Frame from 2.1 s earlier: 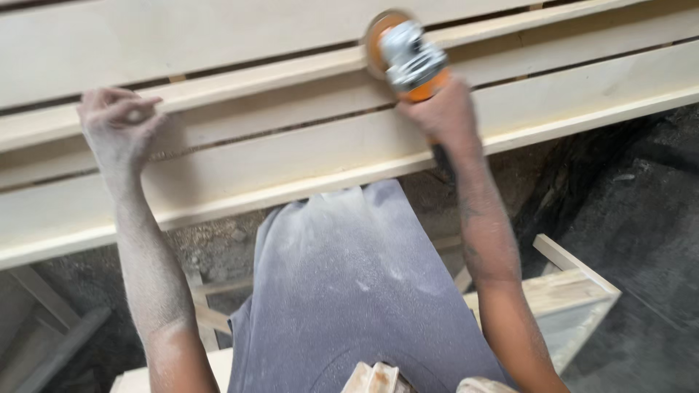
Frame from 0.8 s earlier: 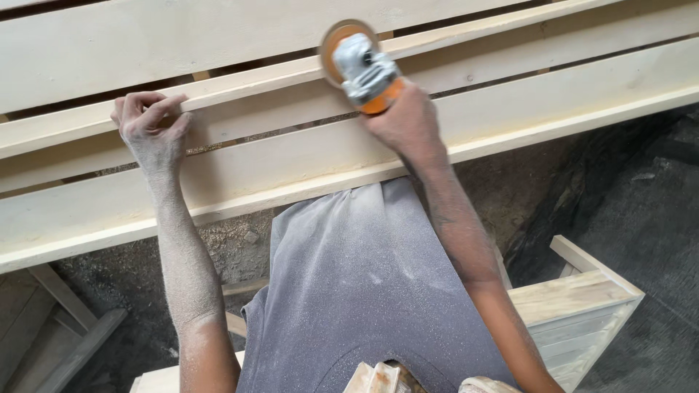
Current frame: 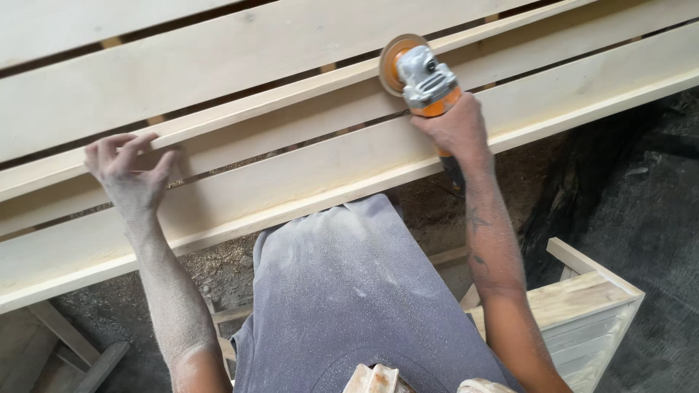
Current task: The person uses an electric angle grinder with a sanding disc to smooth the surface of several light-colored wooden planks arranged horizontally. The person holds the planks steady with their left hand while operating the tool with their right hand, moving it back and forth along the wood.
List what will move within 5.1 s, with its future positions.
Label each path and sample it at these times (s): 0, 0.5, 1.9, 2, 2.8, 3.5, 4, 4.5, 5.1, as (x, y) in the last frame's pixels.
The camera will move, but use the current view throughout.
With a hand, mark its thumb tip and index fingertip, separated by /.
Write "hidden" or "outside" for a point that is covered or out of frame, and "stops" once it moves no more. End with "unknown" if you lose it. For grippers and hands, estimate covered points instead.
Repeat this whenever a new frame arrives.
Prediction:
orange and silver angle grinder: (433, 95) (513, 39) (571, 22) (577, 15) (533, 29) (576, 5) outside outside outside
long narrow wooden strip: (344, 76) (390, 42) (325, 65) (317, 75) (319, 71) (359, 41) (357, 39) (361, 37) (365, 33)
left hand: (170, 155)/(154, 144) (328, 86)/(317, 68) (272, 100)/(261, 96) (270, 102)/(254, 104) (391, 57)/(378, 42) (442, 19)/(436, 5) stops
right hand: (413, 121)/(432, 104) (494, 66)/(510, 49) (548, 44)/(565, 25) (552, 39)/(573, 17) (511, 55)/(526, 40) (555, 30)/(574, 20) outside (572, 15)/outside outside

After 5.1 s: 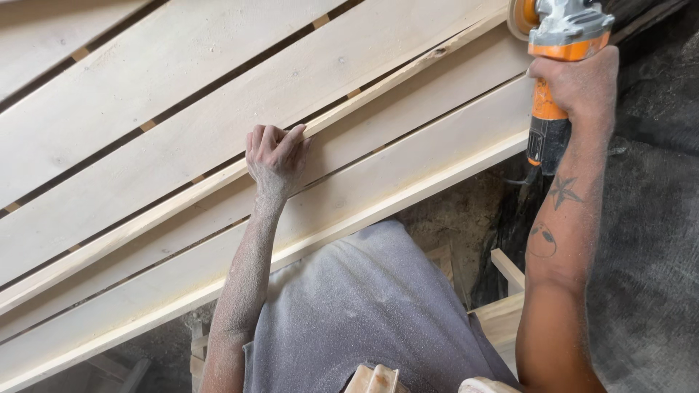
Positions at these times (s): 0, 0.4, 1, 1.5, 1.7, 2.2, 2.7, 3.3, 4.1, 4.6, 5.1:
orange and silver angle grinder: (564, 46) (505, 76) (546, 54) (579, 41) (499, 70) (453, 99) (582, 40) (468, 116) (428, 148) (428, 152) (423, 162)
long narrow wooden strip: (235, 171) (239, 168) (238, 170) (234, 171) (233, 172) (231, 172) (231, 173) (221, 168) (221, 174) (235, 182) (232, 185)
left hand: (310, 136)/(300, 128) (306, 138)/(299, 128) (307, 138)/(298, 128) (306, 138)/(297, 129) (305, 139)/(295, 129) (303, 138)/(294, 129) (305, 139)/(296, 130) (299, 131)/(288, 119) (297, 139)/(286, 129) (302, 158)/(297, 149) (304, 155)/(295, 144)
right hand: (533, 72)/(556, 45) (485, 105)/(503, 83) (518, 87)/(542, 62) (546, 70)/(573, 46) (474, 101)/(493, 77) (435, 128)/(455, 106) (553, 67)/(574, 38) (447, 142)/(462, 123) (410, 172)/(425, 157) (410, 172)/(426, 162) (405, 182)/(422, 168)

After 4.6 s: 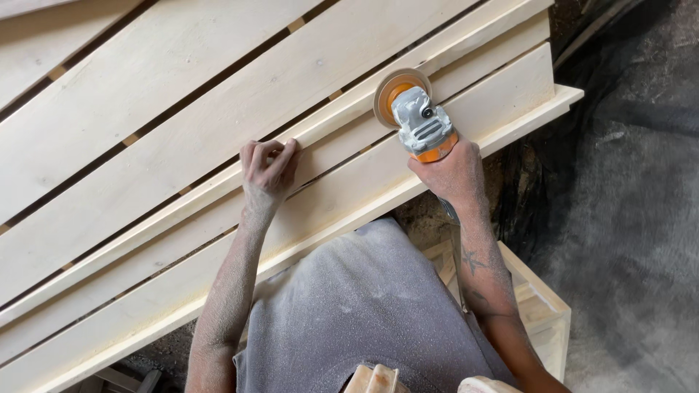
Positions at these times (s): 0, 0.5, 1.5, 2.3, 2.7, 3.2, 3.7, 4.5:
orange and silver angle grinder: (428, 136) (423, 147) (518, 77) (435, 101) (570, 43) (388, 113) (557, 40) (460, 76)
left hand: (300, 149)/(293, 140) (301, 146)/(292, 135) (298, 136)/(290, 126) stops
right hand: (410, 158)/(427, 147) (406, 169)/(422, 154) (497, 104)/(526, 84) (421, 131)/(439, 114) (539, 65)/(584, 41) (383, 141)/(405, 119) (526, 70)/(556, 46) (447, 114)/(465, 98)

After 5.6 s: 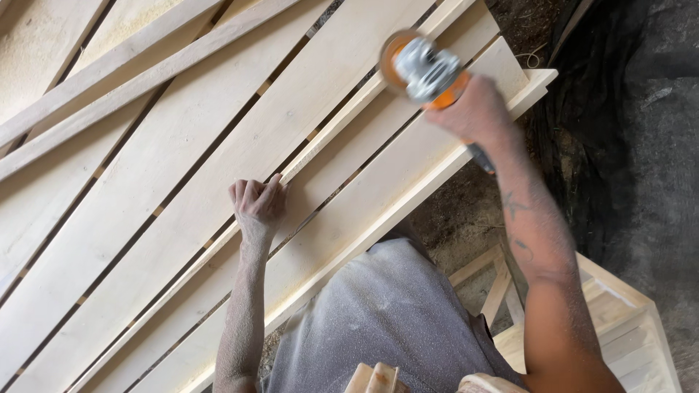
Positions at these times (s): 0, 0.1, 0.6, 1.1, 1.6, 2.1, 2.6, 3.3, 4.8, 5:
orange and silver angle grinder: (435, 82) (469, 54) (412, 96) (305, 192) (298, 221) (431, 118) (353, 180) (294, 224) (325, 206) (282, 236)
long narrow wooden strip: (236, 226) (235, 227) (227, 231) (198, 256) (216, 264) (225, 256) (213, 263) (228, 241) (226, 255) (217, 258)
left hand: (286, 184)/(279, 176) (287, 184)/(279, 176) (282, 185)/(273, 180) (218, 250)/(204, 249) (224, 262)/(216, 262) (221, 268)/(213, 268) (209, 279)/(197, 277) (193, 290)/(176, 291) (191, 302)/(178, 299) (175, 312)/(161, 309)
right hand: (430, 120)/(446, 96) (455, 91)/(473, 64) (401, 129)/(415, 106) (305, 223)/(321, 202) (300, 251)/(314, 230) (421, 149)/(430, 124) (350, 208)/(355, 187) (291, 254)/(305, 230) (321, 232)/(329, 211) (281, 266)/(294, 243)

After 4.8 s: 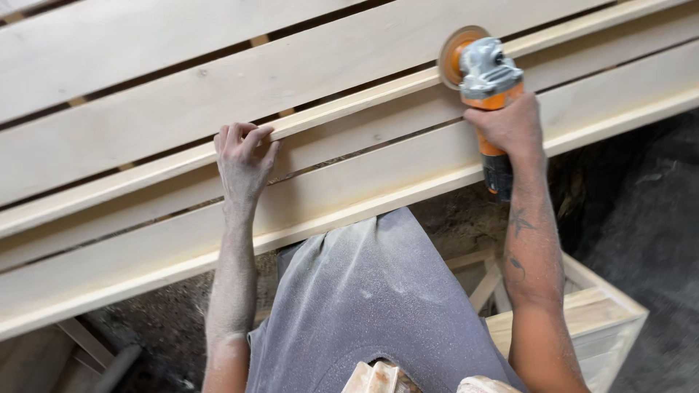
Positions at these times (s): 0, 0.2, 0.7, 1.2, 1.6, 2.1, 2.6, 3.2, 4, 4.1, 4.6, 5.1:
orange and silver angle grinder: (490, 90) (431, 103) (353, 133) (508, 96) (597, 48) (646, 27) (460, 112) (406, 142) (494, 112) (459, 121) (421, 129) (542, 78)
long narrow wooden strip: (344, 106) (337, 104) (333, 110) (347, 106) (341, 106) (363, 101) (336, 110) (330, 121) (345, 111) (348, 111) (354, 107) (332, 102)
left hand: (278, 144)/(268, 133) (254, 148)/(244, 136) (240, 153)/(228, 144) (198, 172)/(184, 166) (138, 203)/(128, 199) (152, 193)/(139, 185) (215, 165)/(205, 159) (313, 145)/(303, 140) (236, 166)/(223, 156) (239, 163)/(227, 153) (234, 160)/(223, 149) (206, 168)/(194, 158)
right hand: (469, 116)/(484, 100) (412, 136)/(432, 119) (342, 162)/(365, 144) (483, 124)/(500, 110) (568, 75)/(585, 59) (616, 54)/(633, 30) (442, 142)/(459, 123) (393, 173)/(410, 162) (472, 136)/(489, 124) (437, 150)/(456, 135) (404, 157)/(422, 144) (518, 101)/(537, 91)

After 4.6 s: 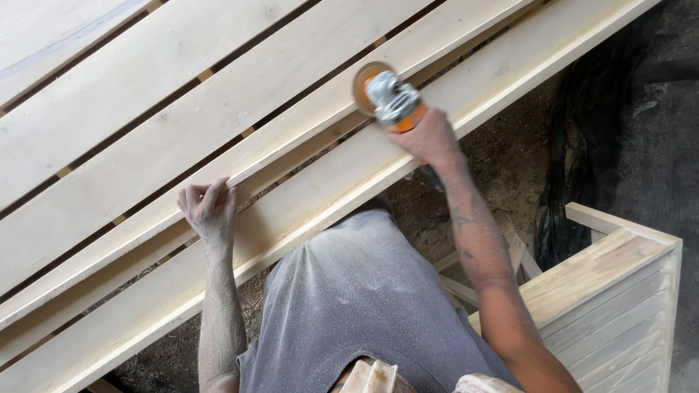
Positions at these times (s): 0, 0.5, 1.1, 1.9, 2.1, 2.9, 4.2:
orange and silver angle grinder: (400, 108) (503, 25) (367, 125) (494, 53) (417, 96) (316, 185) (373, 136)
long narrow wooden strip: (333, 108) (313, 110) (306, 125) (372, 86) (364, 89) (357, 116) (430, 64)
left hand: (237, 188)/(224, 181) (214, 203)/(201, 197) (270, 174)/(251, 162) (219, 212)/(206, 209) (228, 206)/(212, 203) (203, 235)/(188, 233) (228, 209)/(219, 207)
right hand: (391, 139)/(405, 123) (486, 55)/(502, 40) (360, 156)/(373, 140) (478, 84)/(479, 68) (411, 125)/(420, 111) (314, 214)/(328, 194) (365, 167)/(375, 146)

